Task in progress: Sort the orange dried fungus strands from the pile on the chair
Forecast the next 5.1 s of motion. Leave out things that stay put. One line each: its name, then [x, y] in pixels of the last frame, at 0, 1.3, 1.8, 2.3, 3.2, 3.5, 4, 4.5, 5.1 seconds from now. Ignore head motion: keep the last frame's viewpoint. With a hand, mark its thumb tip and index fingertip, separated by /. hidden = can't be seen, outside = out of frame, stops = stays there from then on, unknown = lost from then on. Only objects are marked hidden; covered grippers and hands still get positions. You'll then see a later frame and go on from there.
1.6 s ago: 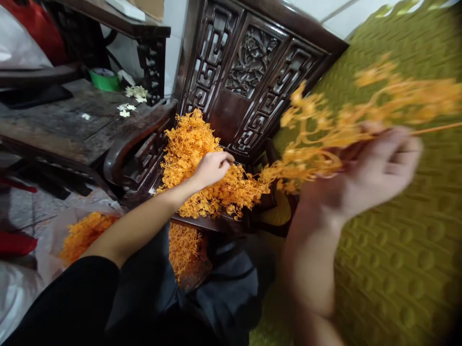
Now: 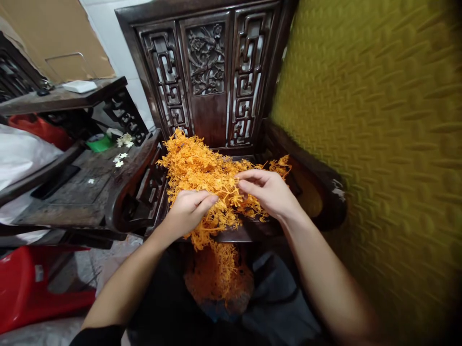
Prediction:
orange branched sprig: [211, 211] [183, 256] [203, 225] [194, 222] [203, 211] [211, 208] [207, 204] [204, 208] [204, 210]
left hand: [216, 198]/[205, 213] [204, 231]/[188, 245] [212, 204]/[200, 222] [199, 211]/[179, 222] [203, 185]/[209, 194] [211, 183]/[215, 183] [216, 185]/[211, 187] [213, 193]/[207, 196] [221, 200]/[208, 212]
right hand: [236, 184]/[236, 179] [269, 161]/[266, 174] [225, 207]/[214, 210] [224, 212]/[240, 221] [240, 195]/[230, 184] [237, 191]/[226, 189] [220, 188]/[211, 187] [295, 154]/[289, 165] [235, 185]/[232, 169]

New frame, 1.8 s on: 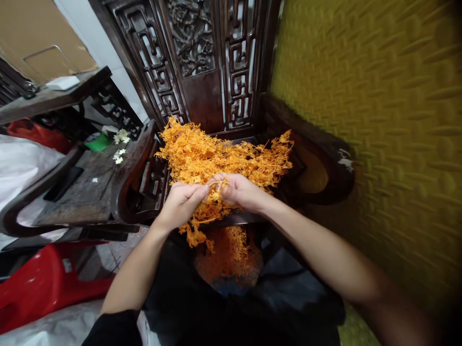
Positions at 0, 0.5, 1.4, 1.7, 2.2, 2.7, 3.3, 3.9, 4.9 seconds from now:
orange branched sprig: [202, 210] [194, 208] [203, 197] [209, 192] [205, 189] [203, 194] [204, 196] [189, 162] [205, 177]
left hand: [210, 188]/[199, 207] [197, 196]/[178, 209] [199, 170]/[207, 180] [207, 168]/[212, 168] [212, 168]/[209, 172] [210, 177]/[204, 181] [220, 184]/[209, 197] [188, 166]/[182, 145] [210, 176]/[207, 183]
right hand: [220, 189]/[212, 194] [222, 195]/[239, 202] [238, 176]/[228, 167] [235, 173]/[223, 173] [216, 171]/[209, 172] [294, 125]/[288, 139] [231, 166]/[227, 151] [242, 160]/[233, 160] [284, 136]/[282, 150]

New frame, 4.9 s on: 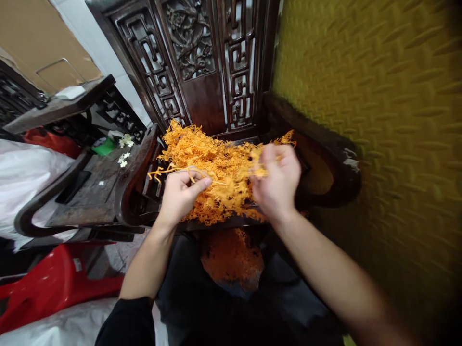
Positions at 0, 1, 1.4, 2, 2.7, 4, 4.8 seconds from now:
orange branched sprig: [202, 181] [193, 185] [207, 200] [204, 205] [205, 214] [202, 212] [198, 199]
left hand: [208, 180]/[204, 187] [189, 173]/[186, 177] [200, 183]/[196, 189] [200, 187]/[195, 192] [203, 193]/[198, 197] [204, 195]/[201, 199] [202, 186]/[199, 192]
right hand: [280, 139]/[279, 153] [293, 125]/[289, 148] [238, 153]/[231, 161] [247, 153]/[243, 145] [230, 177]/[229, 177] [211, 206]/[207, 202] [225, 173]/[216, 168]

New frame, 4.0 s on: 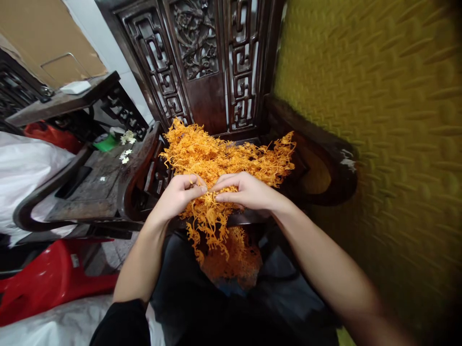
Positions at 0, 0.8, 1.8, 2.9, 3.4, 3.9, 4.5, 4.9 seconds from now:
orange branched sprig: [206, 207] [201, 194] [197, 181] [212, 190] [219, 190] [215, 189] [180, 195] [197, 185]
left hand: [207, 190]/[205, 194] [205, 181]/[202, 187] [199, 168]/[198, 174] [220, 190]/[202, 189] [219, 195]/[202, 191] [216, 200]/[191, 187] [187, 194]/[161, 185] [205, 187]/[183, 180]
right hand: [215, 201]/[210, 197] [230, 168]/[220, 163] [208, 182]/[205, 181] [218, 184]/[215, 180] [248, 153]/[253, 164] [278, 134]/[279, 148] [262, 143]/[260, 146] [217, 177]/[214, 176]

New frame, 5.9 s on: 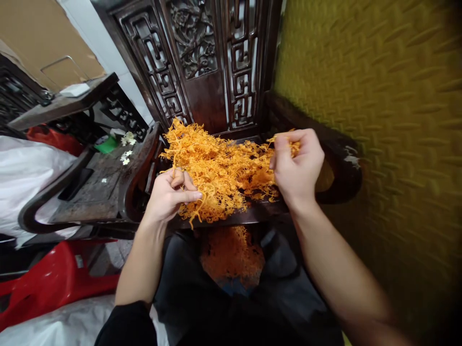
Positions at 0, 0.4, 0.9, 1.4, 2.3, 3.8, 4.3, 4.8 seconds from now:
orange branched sprig: [198, 195] [193, 188] [208, 190] [224, 161] [206, 181] [188, 169] [195, 168] [168, 158]
left hand: [204, 195]/[171, 187] [197, 192]/[170, 190] [218, 223]/[225, 229] [178, 167]/[182, 162] [214, 172]/[214, 177] [178, 158]/[182, 169] [215, 174]/[201, 170] [190, 162]/[180, 161]
right hand: [273, 140]/[269, 145] [224, 190]/[219, 193] [219, 170]/[231, 185] [231, 163]/[233, 178] [220, 172]/[216, 165] [233, 160]/[235, 166] [221, 171]/[225, 177] [234, 164]/[233, 163]

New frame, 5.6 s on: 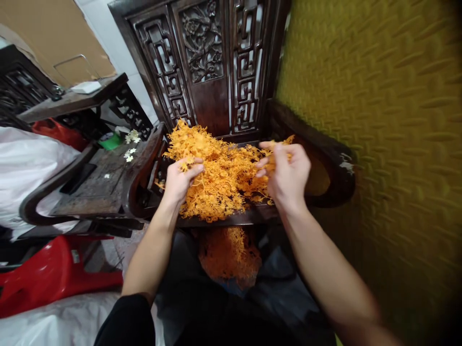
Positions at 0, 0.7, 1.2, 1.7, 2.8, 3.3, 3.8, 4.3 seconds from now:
orange branched sprig: [188, 167] [208, 171] [220, 186] [210, 185] [200, 173] [208, 175] [226, 174] [224, 179]
handful of small orange tufts: [274, 161] [246, 174] [246, 170] [267, 160] [267, 166] [238, 176] [246, 171] [240, 174]
left hand: [202, 166]/[199, 160] [218, 170]/[217, 168] [227, 178]/[220, 190] [215, 172]/[210, 177] [211, 166]/[210, 163] [215, 173]/[211, 169] [220, 183]/[211, 193] [216, 166]/[215, 169]
right hand: [274, 142]/[275, 152] [239, 165]/[231, 160] [231, 168]/[232, 166] [252, 155]/[262, 155] [249, 162]/[249, 159] [219, 174]/[221, 178] [230, 165]/[233, 170] [220, 172]/[220, 160]

